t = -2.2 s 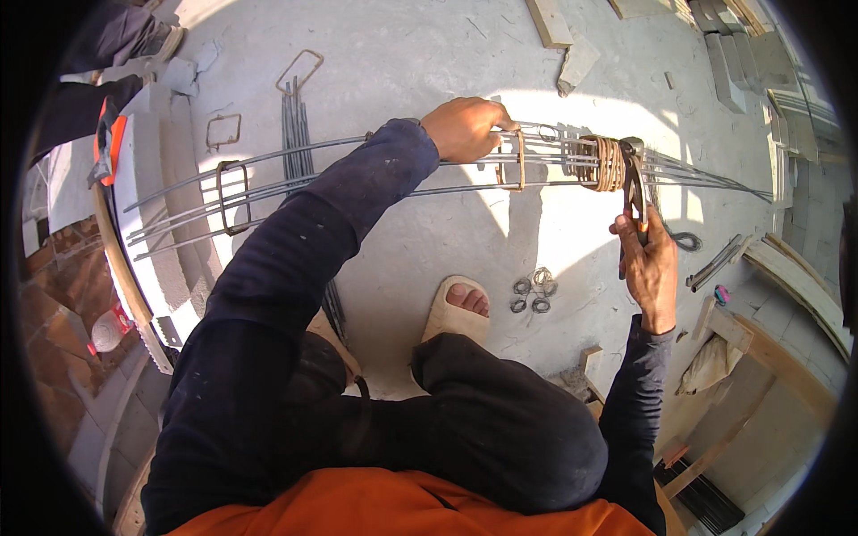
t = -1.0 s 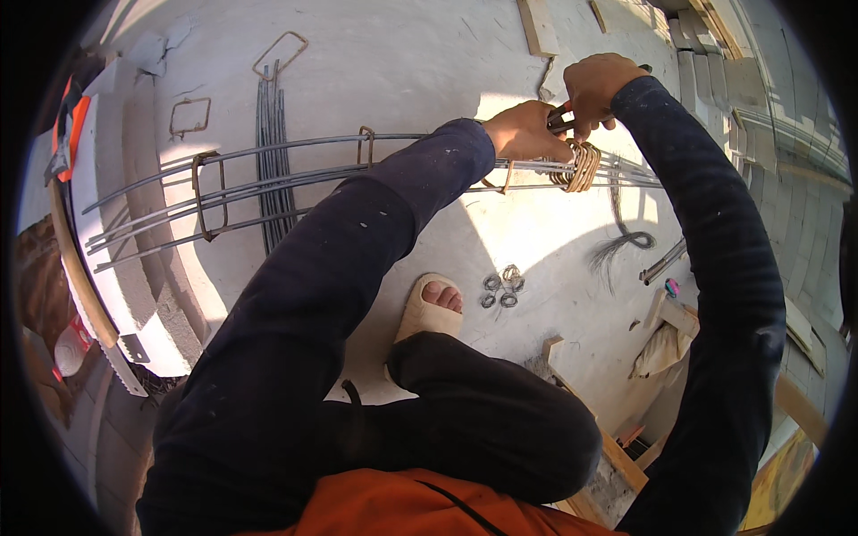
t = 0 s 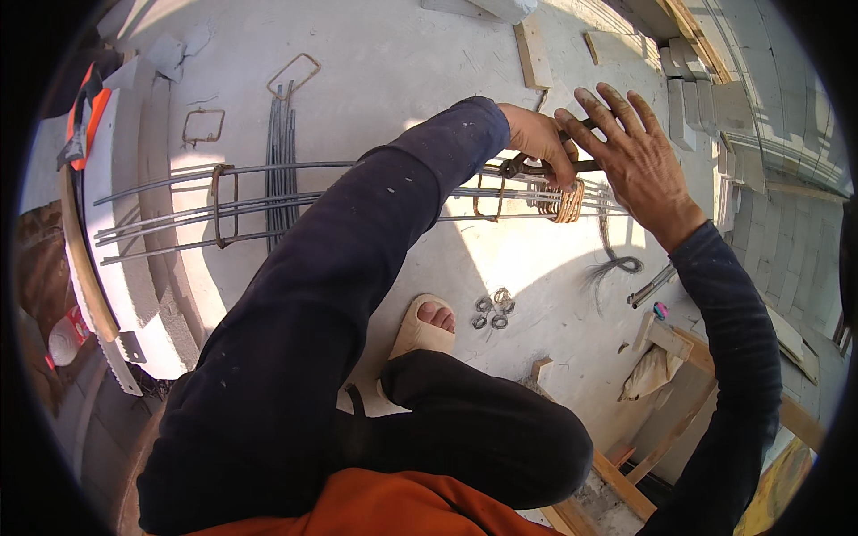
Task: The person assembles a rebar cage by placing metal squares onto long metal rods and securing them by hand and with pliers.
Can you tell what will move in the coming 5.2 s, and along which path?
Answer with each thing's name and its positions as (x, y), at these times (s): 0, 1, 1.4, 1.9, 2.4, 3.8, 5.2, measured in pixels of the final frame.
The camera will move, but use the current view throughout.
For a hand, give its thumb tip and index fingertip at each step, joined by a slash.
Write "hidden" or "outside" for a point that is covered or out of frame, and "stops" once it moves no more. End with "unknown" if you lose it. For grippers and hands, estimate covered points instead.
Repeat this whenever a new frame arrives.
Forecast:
pliers with orange-banded handles: (547, 162) (539, 157) (541, 164) (468, 261) (543, 265) (564, 143) (503, 39)
rebar cage of long metal rods: (489, 192) (479, 196) (478, 178) (473, 187) (519, 194) stops
bunch of small wire coils: (493, 310) (493, 310) (493, 310) (493, 310) (493, 310) (477, 310) (646, 261)
left hand: (571, 188)/(558, 183) (498, 177)/(496, 160) (492, 164)/(502, 157) (474, 161)/(486, 167) (395, 103)/(400, 103) (601, 137)/(577, 141) (526, 43)/(499, 47)
right hand: (596, 153)/(570, 110) (581, 144)/(588, 134) (580, 172)/(588, 162) (476, 305)/(456, 287) (538, 294)/(521, 293) (471, 322)/(477, 300) (644, 256)/(643, 256)

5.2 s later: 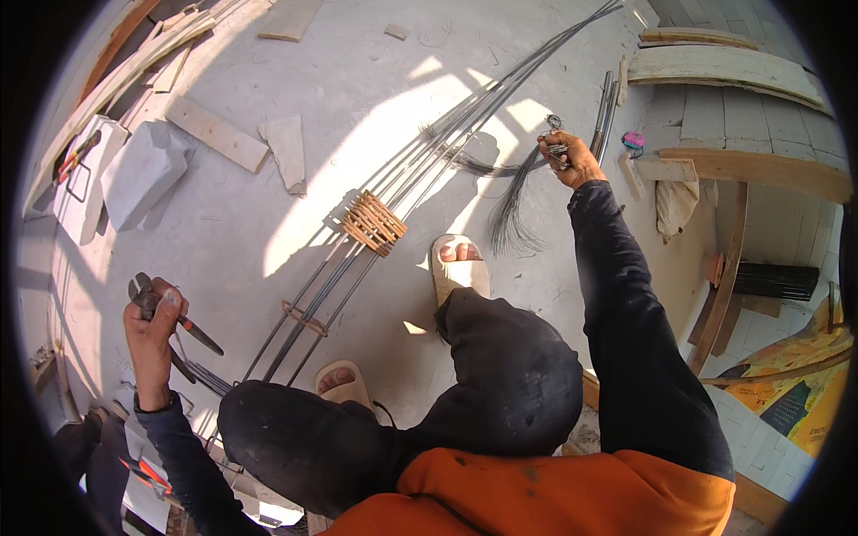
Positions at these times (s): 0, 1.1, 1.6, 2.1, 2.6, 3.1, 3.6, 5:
pliers with orange-banded handles: (165, 319) (230, 173) (290, 225) (325, 235) (309, 239) (308, 240) (377, 120) (436, 101)
rebar cage of long metal rods: (342, 265) (342, 265) (342, 265) (354, 246) (354, 239) (355, 242) (360, 236) (413, 179)
bunch of rusty metal squares: (374, 224) (374, 224) (374, 224) (373, 231) (372, 221) (371, 223) (373, 217) (389, 216)
bunch of small wire coils: (555, 143) (531, 104) stops
looped bundle of thin tie wire: (520, 172) (545, 181) (608, 170) stops
left hand: (169, 290)/(174, 303) (268, 172)/(236, 186) (310, 239)/(284, 244) (337, 257)/(320, 262) (327, 253)/(306, 254) (326, 251)/(308, 251) (392, 130)/(362, 130) (447, 108)/(428, 117)
right hand: (549, 138)/(549, 137) (543, 170)/(563, 168) (495, 145)/(493, 160) (459, 133)/(460, 146) (456, 122)/(459, 135) (456, 130)/(461, 137) (489, 117)/(479, 125) (526, 71)/(523, 73)

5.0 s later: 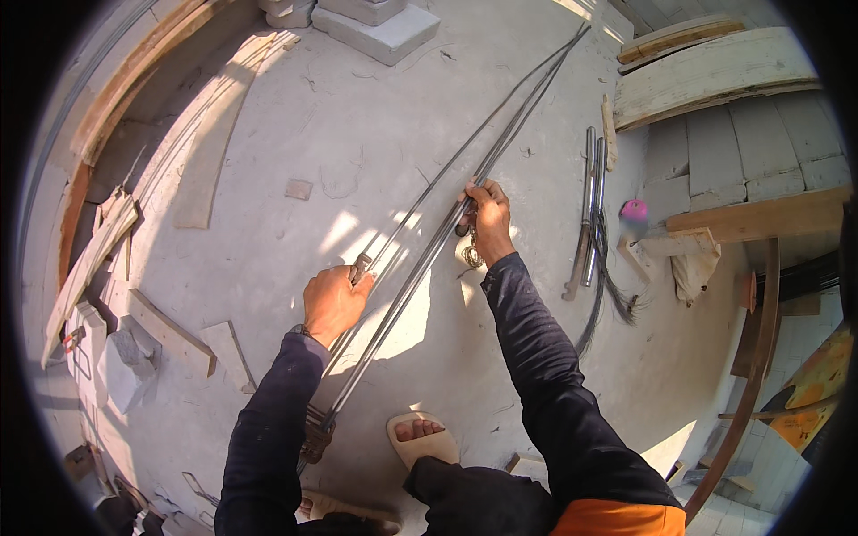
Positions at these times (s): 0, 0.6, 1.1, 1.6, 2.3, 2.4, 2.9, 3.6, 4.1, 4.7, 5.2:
pliers with orange-banded handles: (358, 271) (358, 270) (357, 266) (365, 246) (344, 278) (339, 287) (323, 296) (294, 273) (172, 486) (195, 527) (199, 527)
rebar cage of long metal rods: (335, 389) (335, 384) (337, 394) (338, 395) (331, 399) (327, 398) (324, 403) (319, 386) stops
bunch of rusty metal squares: (315, 434) (316, 433) (315, 435) (313, 424) (301, 439) (299, 437) (296, 441) (292, 432) (287, 428) (337, 338) (343, 341)
left hand: (370, 278)/(354, 290) (369, 275)/(354, 283) (368, 272)/(351, 285) (373, 263)/(351, 271) (358, 288)/(339, 295) (350, 295)/(332, 304) (339, 301)/(322, 311) (313, 290)/(292, 298) (174, 467)/(180, 462) (189, 510)/(200, 510) (200, 513)/(209, 511)
right hand: (469, 185)/(467, 187) (470, 212)/(459, 196) (476, 214)/(465, 205) (475, 196)/(460, 183) (460, 219)/(452, 212) (452, 225)/(444, 218) (447, 232)/(440, 225) (426, 248)/(408, 221) (328, 430)/(265, 401) (379, 356)/(314, 309) (326, 425)/(269, 396)

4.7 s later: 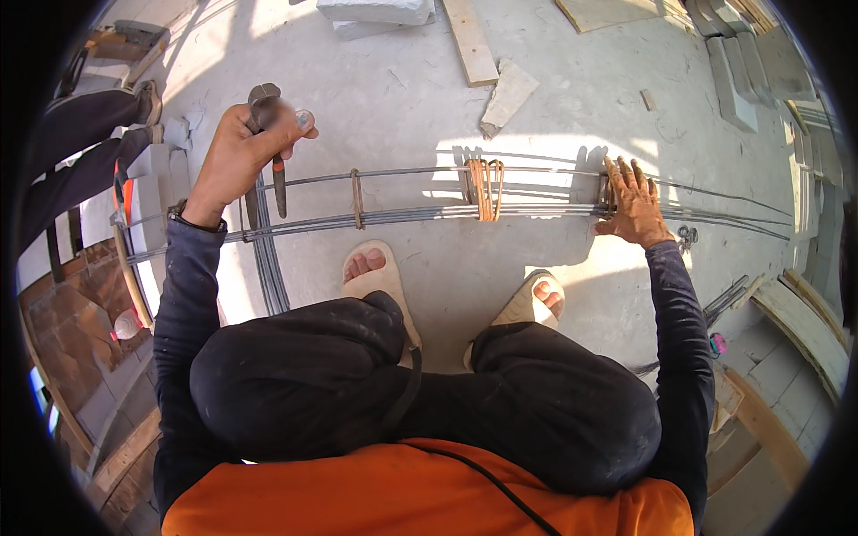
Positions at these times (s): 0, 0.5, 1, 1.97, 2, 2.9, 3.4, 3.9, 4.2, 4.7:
pliers with orange-banded handles: (268, 145) (278, 151) (313, 193) (335, 205) (336, 206) (338, 189) (335, 193) (317, 183) (298, 186) (461, 157)
rebar cage of long metal rods: (463, 194) (463, 194) (451, 191) (451, 189) (456, 187) (459, 186) (454, 199) (452, 198) (446, 208) (446, 208)
single small wire coil: hidden hidden hidden hidden hidden hidden hidden (512, 231) (518, 176) hidden
left hand: (308, 119)/(303, 140) (327, 135)/(318, 150) (314, 209)/(297, 204) (331, 223)/(313, 220) (333, 222)/(316, 218) (329, 212)/(326, 208) (330, 206)/(315, 204) (322, 197)/(297, 199) (348, 114)/(356, 145) (536, 136)/(487, 92)
right hand: (590, 229)/(597, 157) (495, 223)/(492, 153) (565, 223)/(569, 160) (518, 222)/(525, 209) (519, 221)/(526, 209) (532, 221)/(524, 211) (521, 227)/(511, 218) (505, 231)/(507, 212) (477, 192)/(481, 176) (450, 159)/(456, 136)

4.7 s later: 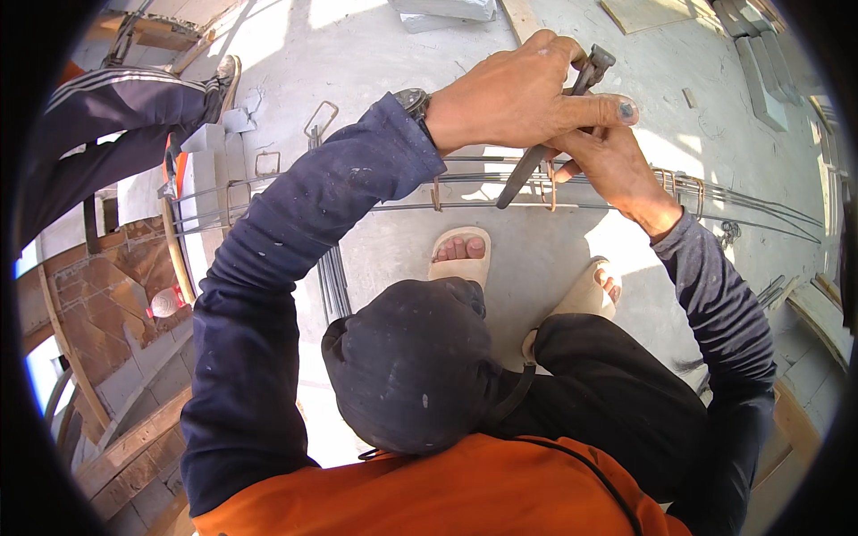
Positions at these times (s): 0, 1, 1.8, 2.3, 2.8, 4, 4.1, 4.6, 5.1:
pliers with orange-banded handles: (560, 121) (511, 241) (508, 238) (571, 275) stops
rebar cage of long metal rods: (523, 185) (560, 191) (563, 187) (567, 188) (548, 183) stops
single small wire coil: hidden hidden hidden hidden (563, 157) (550, 119) (557, 117) (554, 112) (588, 153)
left hand: (618, 110)/(565, 77) (573, 194)/(580, 195) (550, 205)/(558, 201) (550, 197)/(565, 192) (562, 163)/(586, 124) (549, 120)/(556, 114) (555, 109)/(562, 120) (572, 129)/(572, 114) (607, 166)/(599, 160)
right hand: (539, 130)/(537, 115) (521, 223)/(512, 222) (519, 215)/(505, 214) (582, 263)/(579, 274) (586, 151)/(581, 146) (609, 85)/(593, 87) (613, 75)/(598, 77) (613, 77)/(598, 76) (622, 188)/(616, 195)

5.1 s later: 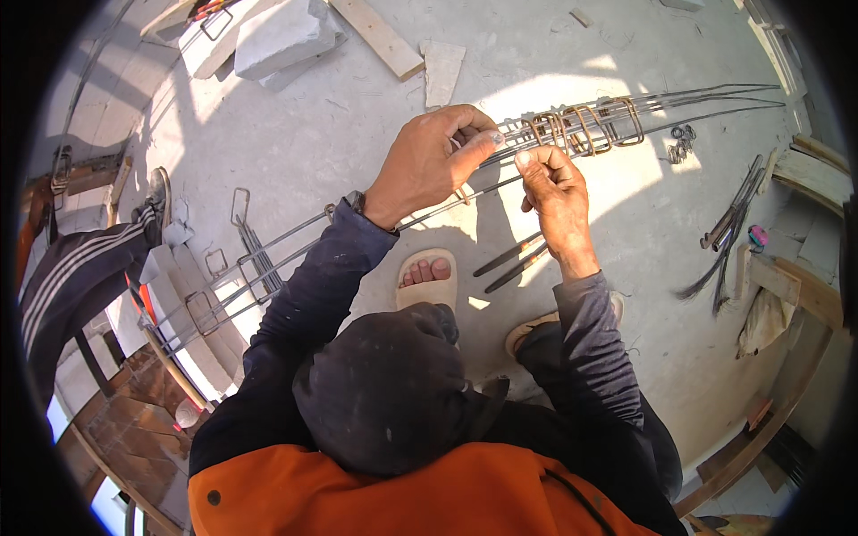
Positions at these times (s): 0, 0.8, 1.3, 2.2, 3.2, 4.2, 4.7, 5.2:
single small wire coil: (465, 138) (451, 188) (444, 211) (443, 207) (457, 211) stops
left hand: (489, 143)/(483, 138) (464, 211)/(447, 203) (461, 208)/(449, 202) (463, 205)/(456, 198) (472, 212)/(466, 201) (470, 209)/(462, 197) stops
right hand: (523, 155)/(523, 163) (488, 230)/(481, 230) (466, 214)/(458, 211) (471, 224)/(468, 221) (487, 209)/(477, 193) (479, 211)/(479, 194) (489, 222)/(483, 202) (480, 218)/(483, 208)

